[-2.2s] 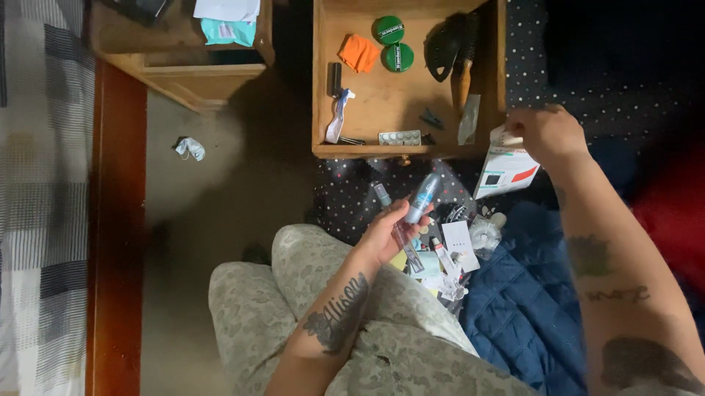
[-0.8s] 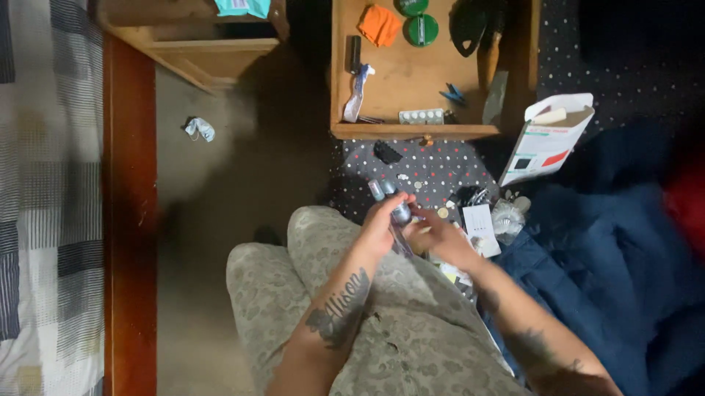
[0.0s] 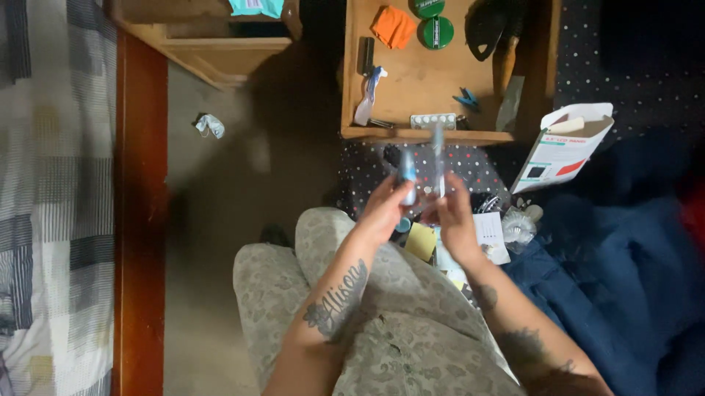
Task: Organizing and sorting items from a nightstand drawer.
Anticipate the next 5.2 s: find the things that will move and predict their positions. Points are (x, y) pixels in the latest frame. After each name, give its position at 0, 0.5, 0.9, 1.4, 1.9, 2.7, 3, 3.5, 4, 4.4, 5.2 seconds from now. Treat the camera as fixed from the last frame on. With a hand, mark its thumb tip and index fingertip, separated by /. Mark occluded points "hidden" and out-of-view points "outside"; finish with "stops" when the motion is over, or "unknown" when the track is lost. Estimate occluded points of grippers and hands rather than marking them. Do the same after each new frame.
blue-grey deodorant bottle: (408, 177) (384, 102) (393, 96) (400, 95) stops
slim clear tube with cap: (438, 161) (425, 97) (413, 78) (420, 86) stops
yellow sticky note pad: (421, 242) (421, 242) (421, 242) (421, 242) (443, 234) (444, 264) (445, 261) (443, 245) (434, 118) (453, 79) (425, 17)
left hand: (408, 183)/(413, 177) (395, 116)/(386, 110) (401, 110)/(385, 104) (395, 155)/(400, 145) (422, 235)/(423, 226) (435, 254)/(439, 244) (437, 256)/(429, 255) (425, 242)/(414, 225) (417, 157)/(411, 153) (422, 98)/(424, 88) (419, 75)/(414, 61)
right hand: (439, 197)/(441, 176) (416, 124)/(414, 117) (402, 120)/(406, 104) (422, 176)/(422, 168) (458, 249)/(460, 242) (463, 274)/(463, 260) (465, 267)/(461, 252) (448, 245)/(443, 244) (448, 128)/(450, 124) (465, 96)/(469, 88) (433, 41)/(438, 28)

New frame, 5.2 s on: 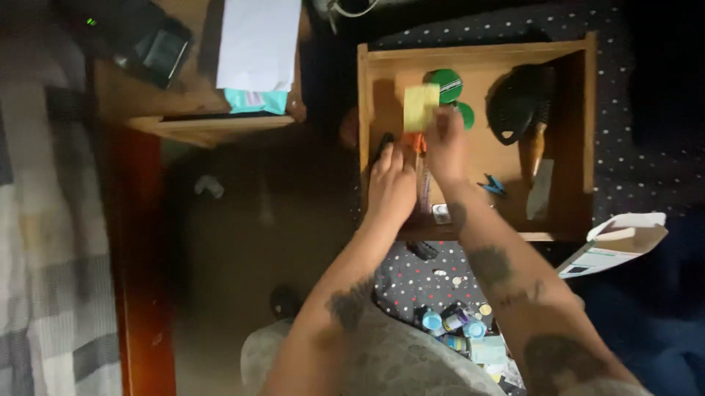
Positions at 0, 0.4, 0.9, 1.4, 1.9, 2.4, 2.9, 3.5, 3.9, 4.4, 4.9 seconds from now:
yellow sticky note pad: (421, 109) (390, 108) (365, 177) stops
black hair claw clip: (423, 250) (423, 250) (414, 284) (406, 315) (416, 359) (435, 368) (440, 375) (447, 363) (474, 284) (512, 244) (515, 272)
black hair claw clip: (501, 304) (501, 304) (501, 304) (499, 355) (483, 360) (466, 376) (456, 382) (463, 367) (489, 296) (525, 252) (528, 280)
left hand: (415, 169)/(410, 153) (396, 264)/(409, 239) (409, 338)/(419, 333) (415, 346)/(403, 322) (411, 377)/(425, 369) (427, 385)/(436, 363) (428, 386)/(438, 366) (466, 390)/(463, 354) (499, 301)/(495, 282) (530, 260)/(515, 243) (512, 276)/(516, 269)
right hand: (431, 125)/(436, 112) (415, 128)/(413, 115) (548, 343)/(541, 344) (512, 391)/(497, 370) (493, 379)/(503, 371) outside/(467, 386) outside/(453, 383) (482, 390)/(472, 370) (478, 377)/(495, 353) (468, 351)/(492, 323) (476, 353)/(490, 327)

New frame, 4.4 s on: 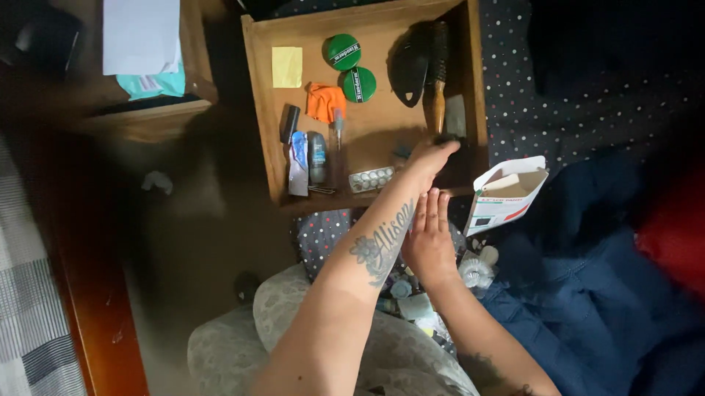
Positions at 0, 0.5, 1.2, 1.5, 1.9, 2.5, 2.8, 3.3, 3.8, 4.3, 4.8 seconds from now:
black hair claw clip: (443, 141) (443, 158) (443, 188) stops
black hair claw clip: (454, 144) (453, 160) (451, 188) stops
light blue plastic case top half: (381, 266) (381, 266) (381, 266) (381, 266) (369, 265) (351, 263) (353, 263) (352, 263) (357, 263) (376, 266) (374, 263)
small spray bottle with purple label: (401, 265) (401, 265) (401, 265) (401, 265) (403, 260) (407, 251) (438, 241) (440, 252) stops
clear bag with white ring of nail tips: (476, 273) (476, 273) (476, 273) (476, 273) (476, 273) (476, 273) (477, 275) (478, 279) (442, 264) (404, 194) (384, 155)
left hand: (456, 146)/(447, 141) (444, 166)/(448, 161) (385, 230)/(387, 220) (351, 286)/(362, 272) (351, 302)/(363, 281) (342, 281)/(345, 268) (348, 286)/(353, 272) (356, 283)/(354, 269) (363, 280)/(361, 269) (358, 273)/(371, 263) (351, 269)/(365, 263)
right hand: (409, 233)/(424, 199) (414, 229)/(421, 200) (425, 223)/(424, 193) (423, 231)/(419, 200) (379, 317)/(377, 310) (415, 279)/(415, 273) (442, 255)/(439, 240) (479, 291)/(484, 273) (449, 267)/(452, 269) (417, 207)/(418, 206) (410, 165)/(410, 161)

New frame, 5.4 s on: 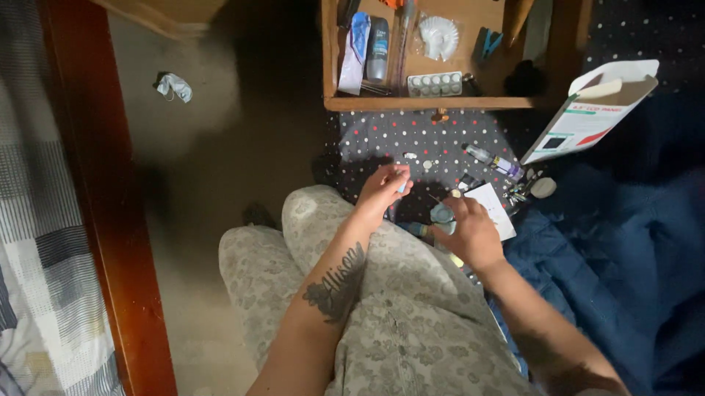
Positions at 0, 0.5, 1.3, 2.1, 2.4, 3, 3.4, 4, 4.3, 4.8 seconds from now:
light blue plastic case top half: (401, 186) (412, 196) (423, 208) (456, 199) (458, 178) (465, 140) (477, 73) (504, 66) (498, 73) (497, 71)
light blue plastic case bottom half: (442, 215) (437, 210) (441, 215) (466, 209) (469, 185) (475, 147) (487, 78) (506, 70) (501, 77) (499, 75)
left hand: (404, 175)/(407, 170) (405, 191)/(418, 178) (437, 225)/(432, 199) (453, 215)/(471, 190) (456, 202)/(454, 156) (478, 151)/(478, 115) (492, 81)/(485, 44) (505, 66)/(515, 41) (496, 56)/(513, 43) (440, 165)/(447, 160)
right hand: (433, 227)/(444, 202) (429, 222)/(445, 198) (434, 230)/(448, 206) (482, 198)/(460, 199) (475, 193)/(469, 169) (479, 156)/(476, 132) (489, 133)/(496, 113) (485, 152)/(490, 134) (494, 159)/(496, 143) (477, 202)/(472, 191)

